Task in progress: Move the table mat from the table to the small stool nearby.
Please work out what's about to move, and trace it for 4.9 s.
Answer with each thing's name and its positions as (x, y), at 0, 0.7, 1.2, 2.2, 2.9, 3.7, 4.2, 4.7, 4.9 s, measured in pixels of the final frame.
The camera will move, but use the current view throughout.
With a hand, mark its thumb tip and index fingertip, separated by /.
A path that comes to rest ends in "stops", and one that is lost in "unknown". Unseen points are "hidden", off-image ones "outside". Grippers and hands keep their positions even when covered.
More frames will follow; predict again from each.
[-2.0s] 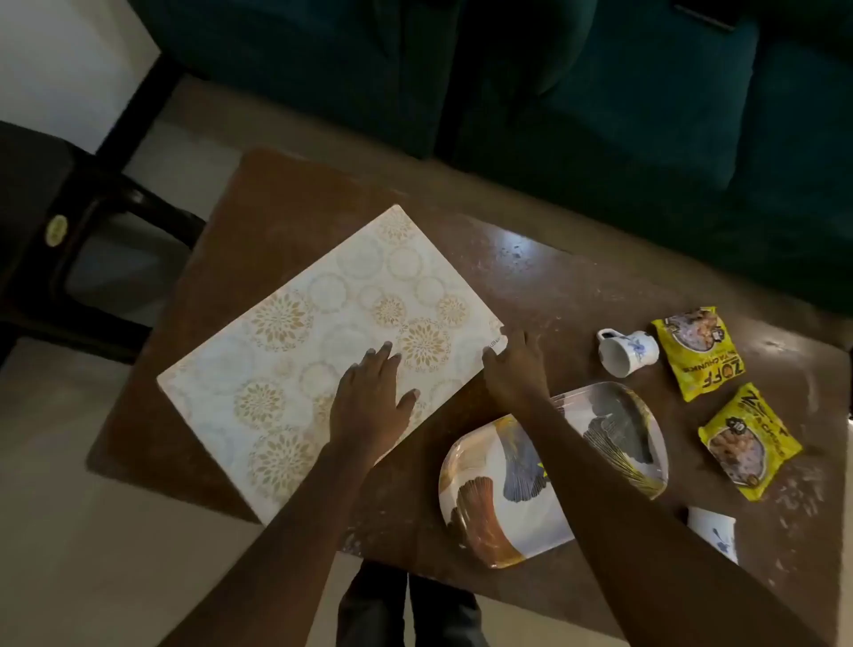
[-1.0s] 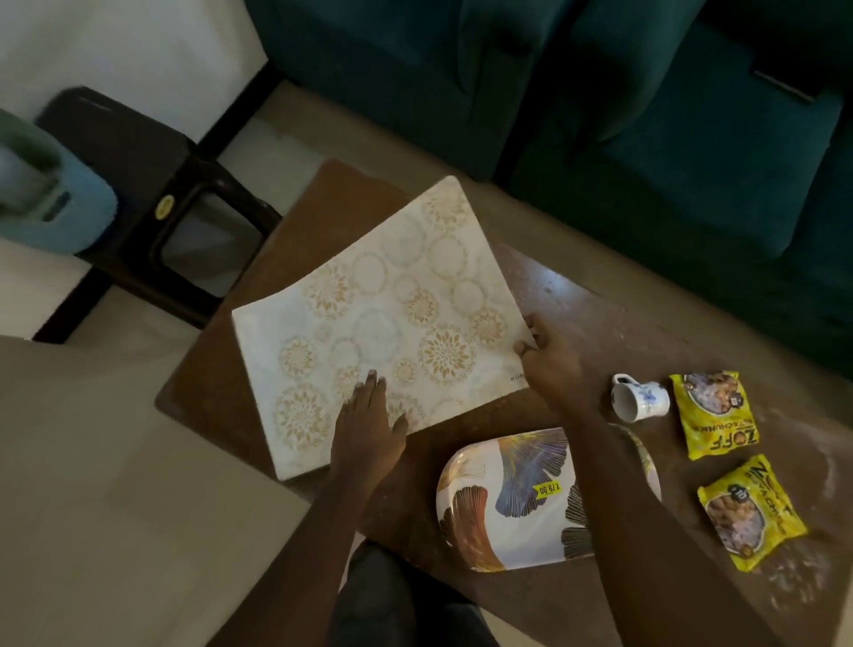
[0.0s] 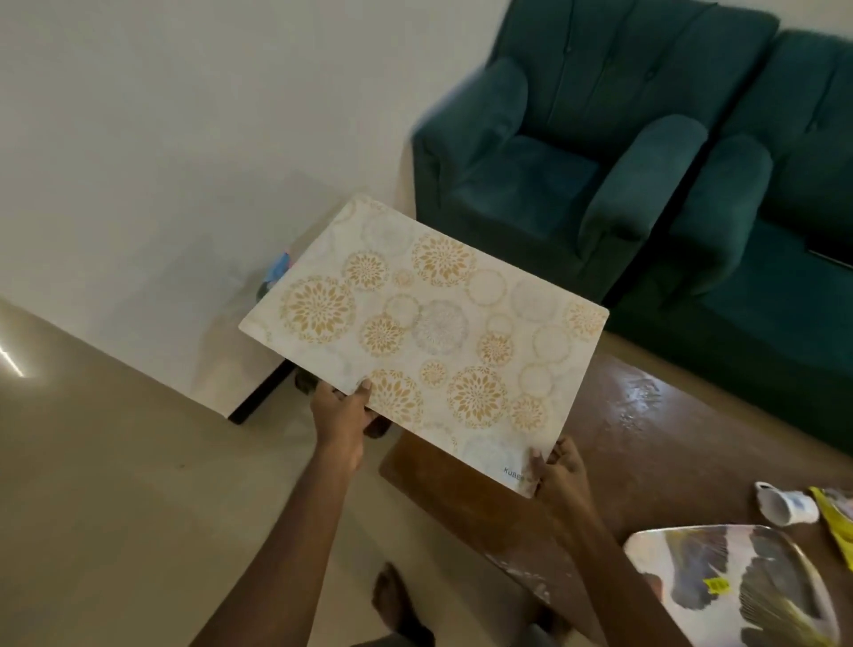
white floral table mat: (433, 340) (394, 287) (404, 225) (389, 278) (379, 286) (377, 288) (376, 278) stops
left hand: (369, 385)/(353, 368) (288, 287)/(281, 286) (286, 217)/(287, 219) (319, 273)/(330, 258) (311, 273)/(315, 275) (309, 265)/(318, 260) (321, 212)/(329, 207) (312, 223)/(319, 211) (308, 235)/(317, 220)
right hand: (530, 451)/(534, 441) (437, 338)/(447, 330) (421, 249)/(435, 250) (399, 279)/(419, 289) (405, 302)/(419, 306) (399, 291)/(423, 292) (366, 235)/(376, 232) (346, 230)/(358, 228) (349, 251)/(363, 245)

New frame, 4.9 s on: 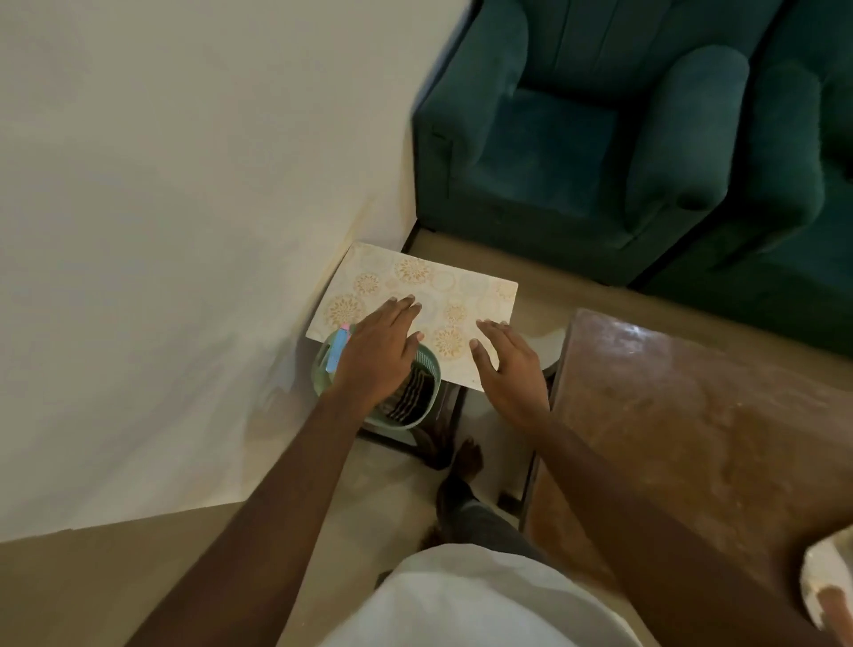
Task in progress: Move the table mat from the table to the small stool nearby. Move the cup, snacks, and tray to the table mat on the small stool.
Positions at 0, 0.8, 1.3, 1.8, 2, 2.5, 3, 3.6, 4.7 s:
left hand: (416, 331)/(414, 302) (753, 572)/(744, 520) outside outside outside outside outside outside outside
right hand: (476, 341)/(480, 322) (827, 608)/(819, 563) outside outside outside outside outside outside outside

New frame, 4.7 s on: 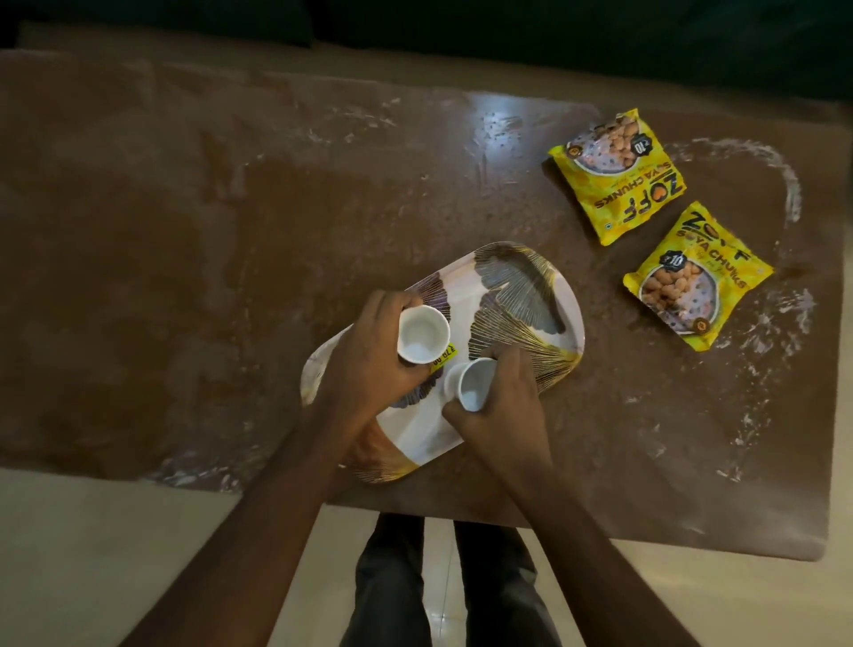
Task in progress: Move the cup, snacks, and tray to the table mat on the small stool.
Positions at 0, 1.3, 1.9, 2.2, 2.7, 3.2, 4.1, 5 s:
white cup with blue print: (422, 335) (422, 316) (422, 316) (422, 316) (422, 316) (422, 316) (422, 316) (427, 329)
yellow snack packet: (617, 175) (617, 175) (617, 175) (615, 175) (619, 177) (540, 175) (376, 388) (377, 378)
yellow snack packet: (697, 275) (697, 275) (697, 275) (697, 264) (703, 262) (645, 227) (510, 313) (510, 323)
left hand: (443, 365)/(418, 303) (401, 353)/(394, 280) (512, 261)/(524, 212) (601, 230)/(571, 198) (632, 177)/(612, 181) (552, 181)/(522, 172) (369, 391)/(343, 371) (366, 394)/(322, 370)
right hand: (447, 405)/(481, 357) (454, 433)/(482, 375) (605, 321)/(631, 286) (619, 288)/(682, 242) (664, 274)/(659, 252) (655, 266)/(643, 230) (511, 353)/(488, 322) (497, 317)/(514, 278)

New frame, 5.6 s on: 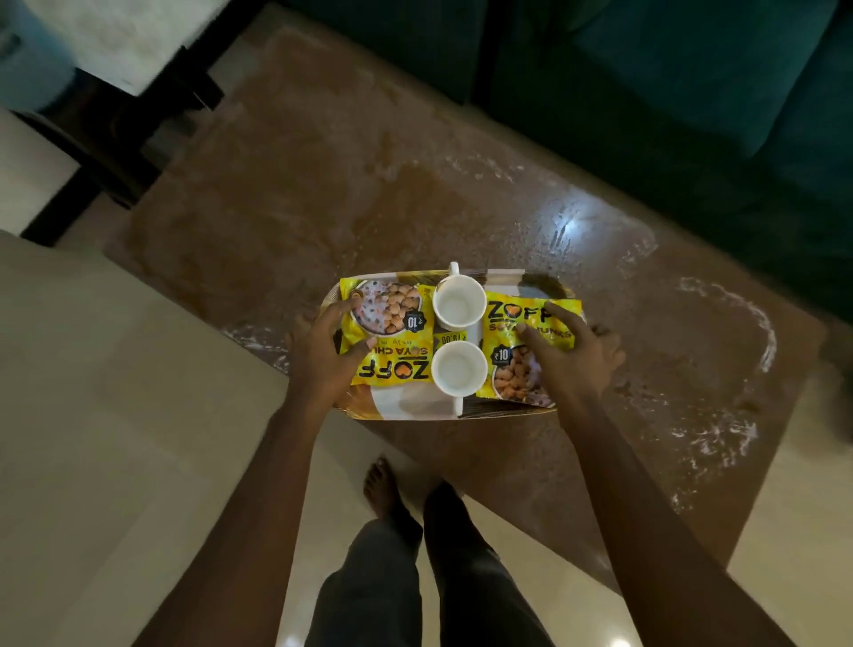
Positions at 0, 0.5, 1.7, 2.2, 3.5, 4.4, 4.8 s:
patterned oval tray: (453, 344) (386, 328) outside outside outside outside outside
white cup with blue print: (458, 302) (386, 258) outside outside outside outside outside
white cup with blue print: (458, 370) (388, 361) outside outside outside outside outside
yellow snack packet: (389, 330) (270, 308) outside outside outside outside outside
yellow snack packet: (529, 347) (503, 343) outside outside outside outside outside
left hand: (375, 342)/(359, 298) (256, 320)/(229, 253) outside outside outside outside outside
right hand: (518, 324)/(544, 309) (492, 300)/(527, 271) outside outside outside outside outside

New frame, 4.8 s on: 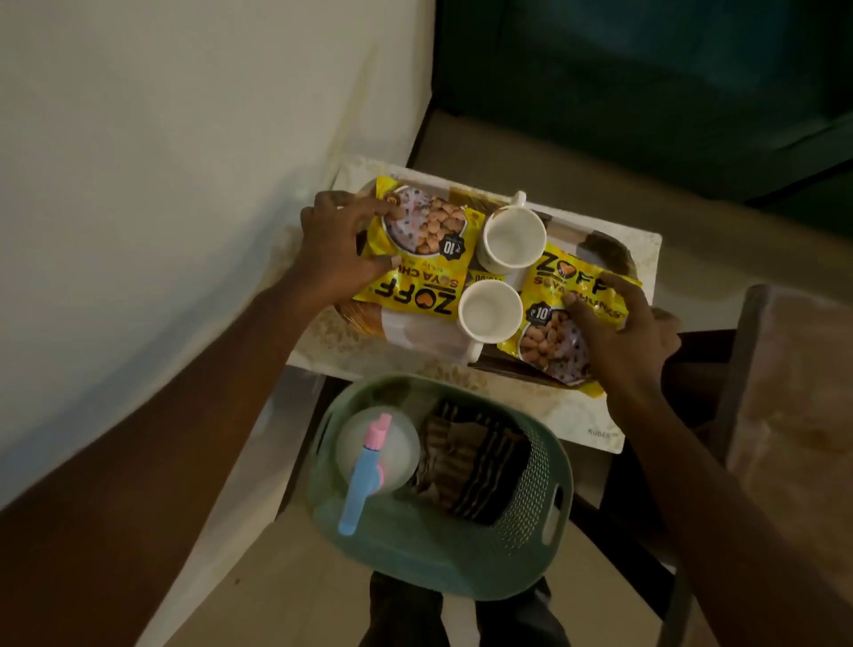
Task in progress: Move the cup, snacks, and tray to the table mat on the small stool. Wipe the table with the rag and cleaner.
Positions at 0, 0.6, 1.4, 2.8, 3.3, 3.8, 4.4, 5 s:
patterned oval tray: (485, 283) (474, 312) stops
white cup with blue print: (513, 239) (494, 275) (501, 284) stops
white cup with blue print: (489, 312) (475, 341) (480, 346) stops
yellow snack packet: (421, 248) (413, 286) stops
yellow snack packet: (566, 317) (546, 343) (553, 347) stops
spray bottle with blue and pink nozzle: (373, 456) (373, 456) (373, 456) (396, 468) (377, 499) outside outside hidden
brown and black striped rag: (472, 462) (472, 462) (472, 462) (456, 494) (527, 531) outside hidden hidden
left hand: (398, 261)/(396, 208) (390, 299)/(392, 251) (385, 376)/(392, 354) (414, 493)/(394, 416) (427, 566)/(381, 452) outside unknown
right hand: (568, 294)/(599, 277) (546, 323)/(574, 305) (509, 349)/(514, 320) (461, 511)/(467, 465) (526, 514)/(508, 495) outside unknown

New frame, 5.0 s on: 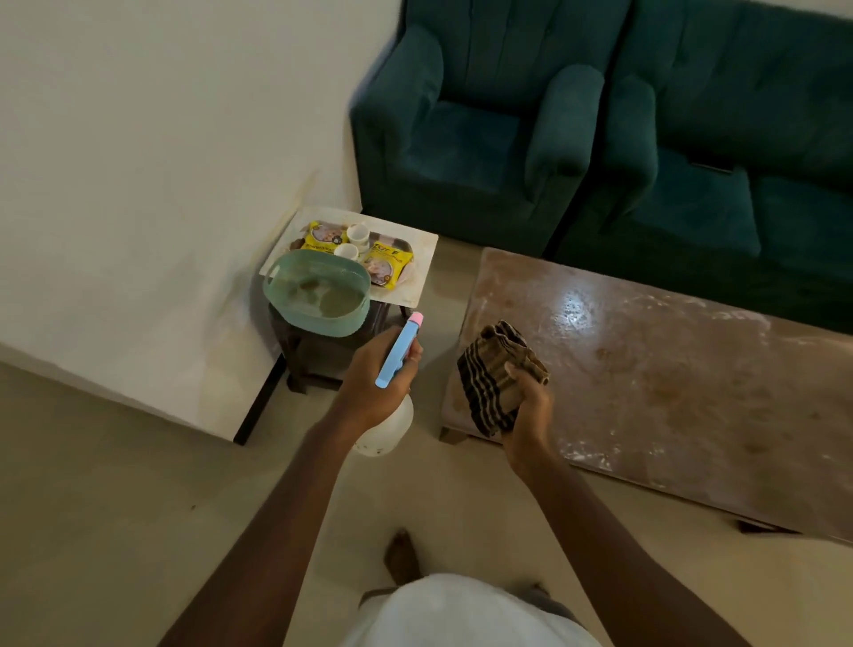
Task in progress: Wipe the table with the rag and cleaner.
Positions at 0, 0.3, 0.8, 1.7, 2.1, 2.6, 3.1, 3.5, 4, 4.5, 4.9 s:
spray bottle with blue and pink nozzle: (391, 384) (507, 423) (774, 503) outside outside outside outside outside outside outside outside
brown and black striped rag: (498, 378) (631, 429) outside outside outside outside outside outside outside outside outside
left hand: (412, 355)/(414, 353) (529, 396)/(535, 396) (792, 477)/(791, 484) outside outside outside outside outside outside outside outside
right hand: (502, 368)/(495, 360) (632, 419)/(621, 412) outside outside outside outside outside outside outside outside outside

